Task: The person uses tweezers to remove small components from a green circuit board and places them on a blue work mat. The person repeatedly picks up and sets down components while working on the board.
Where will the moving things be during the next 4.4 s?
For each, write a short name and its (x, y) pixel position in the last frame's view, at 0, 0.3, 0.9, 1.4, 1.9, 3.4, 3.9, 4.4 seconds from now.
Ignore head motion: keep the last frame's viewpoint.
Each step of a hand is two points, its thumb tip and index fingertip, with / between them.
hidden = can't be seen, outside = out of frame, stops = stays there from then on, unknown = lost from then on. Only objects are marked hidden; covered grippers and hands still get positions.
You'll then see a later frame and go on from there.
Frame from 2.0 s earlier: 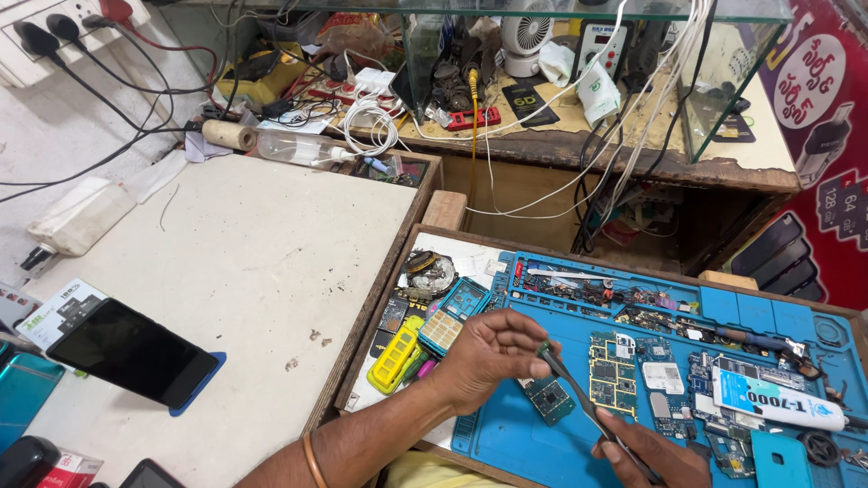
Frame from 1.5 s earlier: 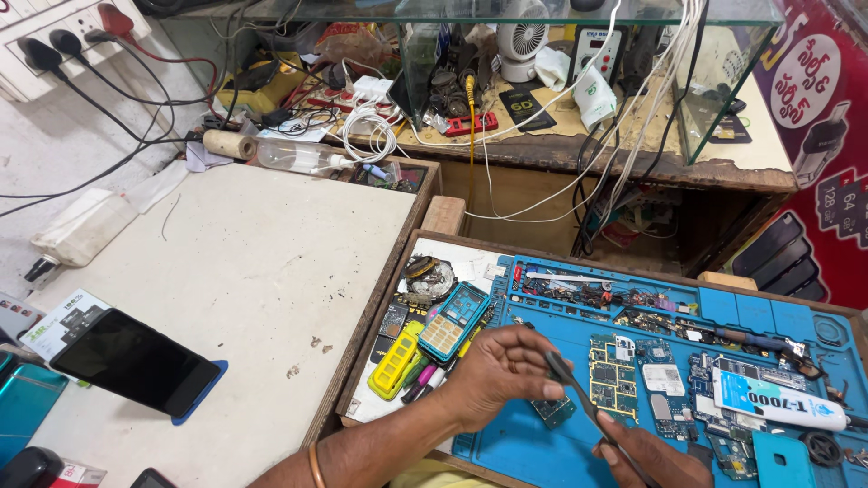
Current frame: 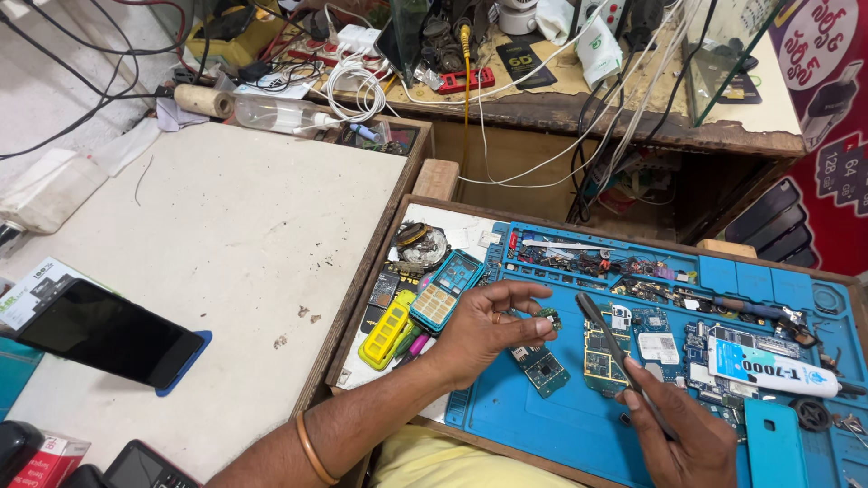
dark cleaning toothbrush: (623, 362) (616, 362) (605, 365) (605, 366) (599, 373) stops
small green circuit board: (549, 320) (553, 316) (547, 312) (553, 326) (550, 342) (551, 346) (548, 332) (549, 339)
left hand: (540, 326)/(545, 298) (542, 335)/(547, 303) (535, 327)/(537, 301) (536, 337)/(544, 315) (534, 350)/(544, 328) (541, 357)/(550, 330) (538, 342)/(543, 319) (542, 347)/(545, 323)
right hand: (631, 398)/(633, 360) (625, 398)/(626, 359) (615, 405)/(615, 366) (620, 408)/(620, 370) (623, 414)/(616, 376) stops

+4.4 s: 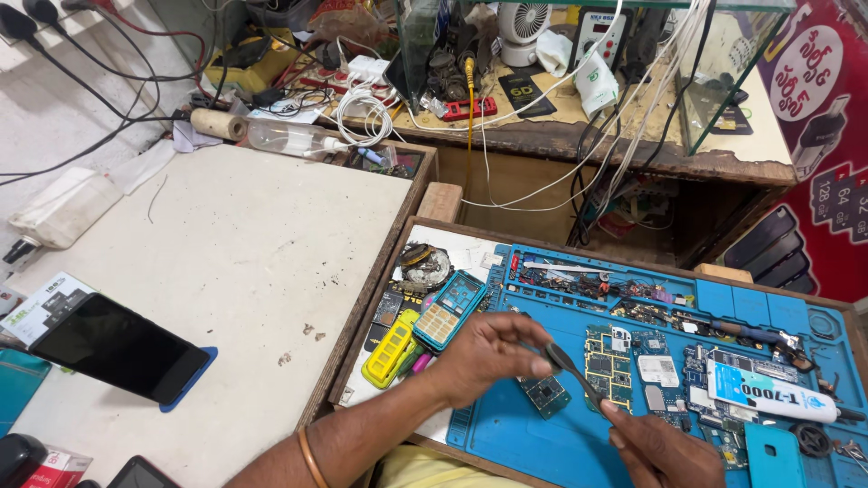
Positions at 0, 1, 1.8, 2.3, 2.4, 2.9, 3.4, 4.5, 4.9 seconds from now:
small green circuit board: (551, 358) (551, 339) (547, 330) (550, 343) (542, 338) (542, 339) (555, 361) (558, 349) (555, 342)
left hand: (543, 366)/(547, 342) (539, 348)/(543, 327) (537, 333)/(544, 315) (542, 357)/(554, 330) (537, 350)/(545, 323) (536, 355)/(543, 324) (549, 370)/(557, 342) (553, 364)/(564, 336) (553, 360)/(549, 346)

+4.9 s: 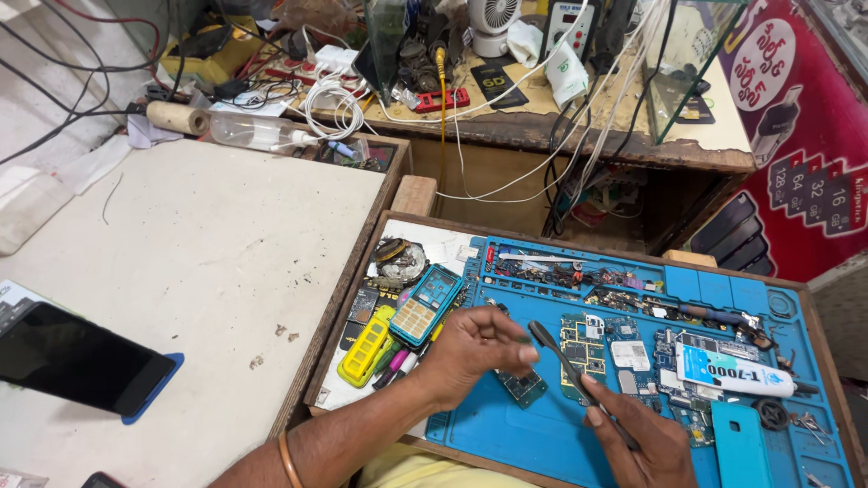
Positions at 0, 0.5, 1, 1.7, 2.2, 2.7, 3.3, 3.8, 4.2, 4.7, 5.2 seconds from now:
small green circuit board: (528, 337) (526, 329) (537, 360) (537, 360) (522, 331) (536, 355) (519, 329) (531, 341) (526, 331) (533, 336) (534, 340)
left hand: (527, 355)/(523, 340) (520, 338)/(525, 314) (533, 375)/(540, 349) (532, 374)/(537, 345) (519, 352)/(522, 325) (531, 372)/(535, 344) (514, 349)/(513, 320) (520, 357)/(522, 331) (517, 341)/(526, 319) (522, 345)/(536, 315) (519, 347)/(535, 315)

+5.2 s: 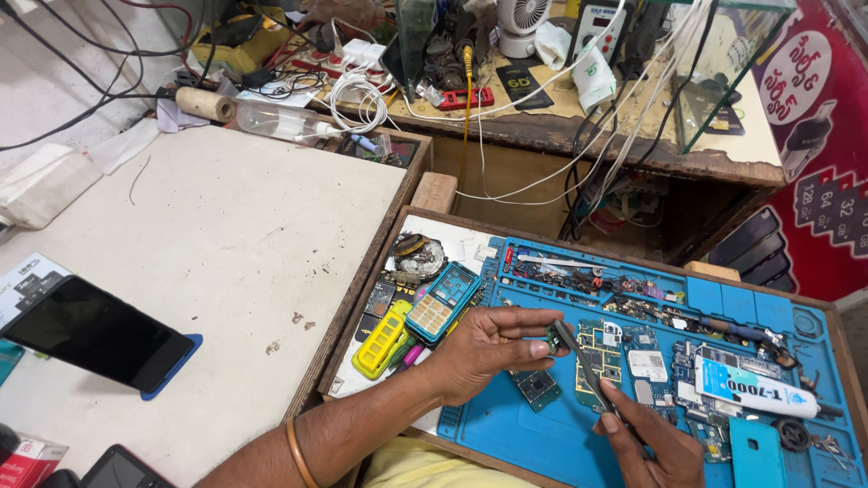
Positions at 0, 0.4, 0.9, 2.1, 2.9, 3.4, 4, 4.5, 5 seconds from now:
dark cleaning toothbrush: (598, 386) (591, 387) (591, 387) (576, 419) (596, 395) stops
small green circuit board: (556, 342) (556, 336) (554, 335) (560, 337) (561, 344) (548, 328) (561, 347) (568, 365) (553, 331)
left hand: (541, 348)/(558, 317) (548, 356)/(560, 323) (545, 350)/(552, 316) (548, 350)/(555, 319) (547, 361)/(554, 327) (539, 345)/(544, 306) (552, 363)/(558, 317) (560, 378)/(570, 324) (544, 348)/(550, 314)
right hand: (610, 419)/(610, 386) (605, 421)/(604, 389) (604, 420)/(603, 387) (581, 435)/(578, 401) (609, 423)/(610, 393) stops

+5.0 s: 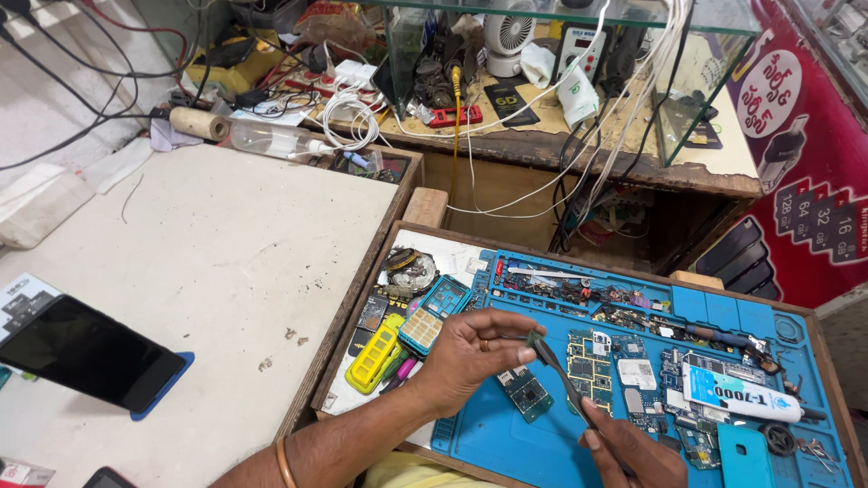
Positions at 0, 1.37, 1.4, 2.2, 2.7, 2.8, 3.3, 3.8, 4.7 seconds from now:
dark cleaning toothbrush: (578, 403) (577, 402) (575, 400) (609, 369) (609, 371) (612, 371) (578, 392) (595, 383) (669, 356)
small green circuit board: (536, 342) (538, 351) (532, 345) (535, 347) (548, 374) (557, 392) (567, 428) (573, 417) (541, 356)
left hand: (528, 359)/(533, 326) (525, 365)/(532, 329) (522, 360)/(529, 323) (523, 361)/(530, 337) (534, 380)/(539, 365) (541, 399)/(547, 381) (550, 427)/(560, 412) (554, 430)/(569, 404) (533, 374)/(529, 347)
right hand: (593, 433)/(591, 400) (589, 435)/(587, 402) (588, 435)/(586, 402) (618, 415)/(601, 390) (606, 418)/(602, 390) (599, 425)/(603, 388) (572, 449)/(575, 408) (581, 444)/(593, 414) (648, 401)/(658, 381)

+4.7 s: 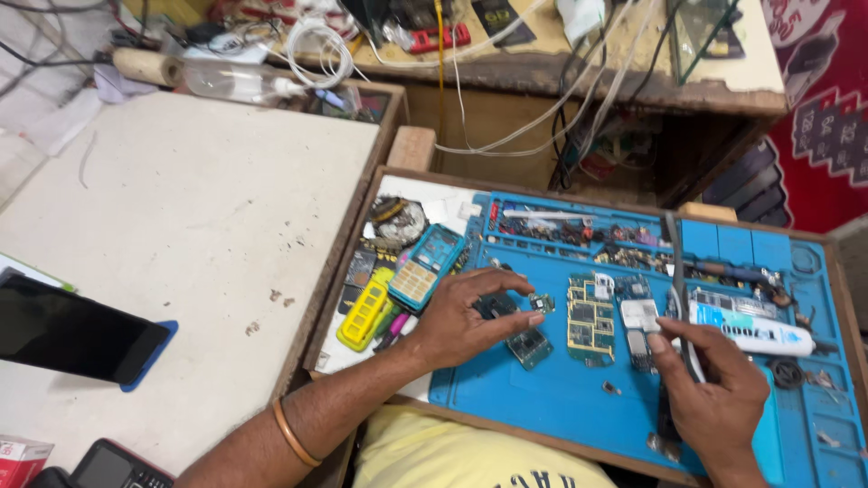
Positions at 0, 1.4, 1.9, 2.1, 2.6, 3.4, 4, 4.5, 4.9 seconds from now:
dark cleaning toothbrush: (679, 296) (582, 317) (580, 321) (585, 316) (587, 314) (579, 320) (598, 306) (598, 332) (580, 332)
small green circuit board: (541, 304) (576, 354) (573, 356) (577, 361) (581, 363) (573, 360) (556, 323) (522, 268) (524, 288)
left hand: (533, 323)/(528, 294) (562, 385)/(573, 345) (559, 380)/(557, 345) (565, 391)/(556, 358) (565, 400)/(588, 353) (569, 383)/(572, 346) (557, 344)/(549, 312) (518, 289)/(514, 258) (523, 306)/(509, 282)
right hand: (655, 343)/(666, 322) (596, 362)/(593, 356) (589, 369)/(585, 362) (592, 362)/(585, 356) (599, 359)/(597, 356) (594, 365)/(584, 358) (617, 363)/(614, 321) (612, 363)/(610, 330) (602, 365)/(599, 337)

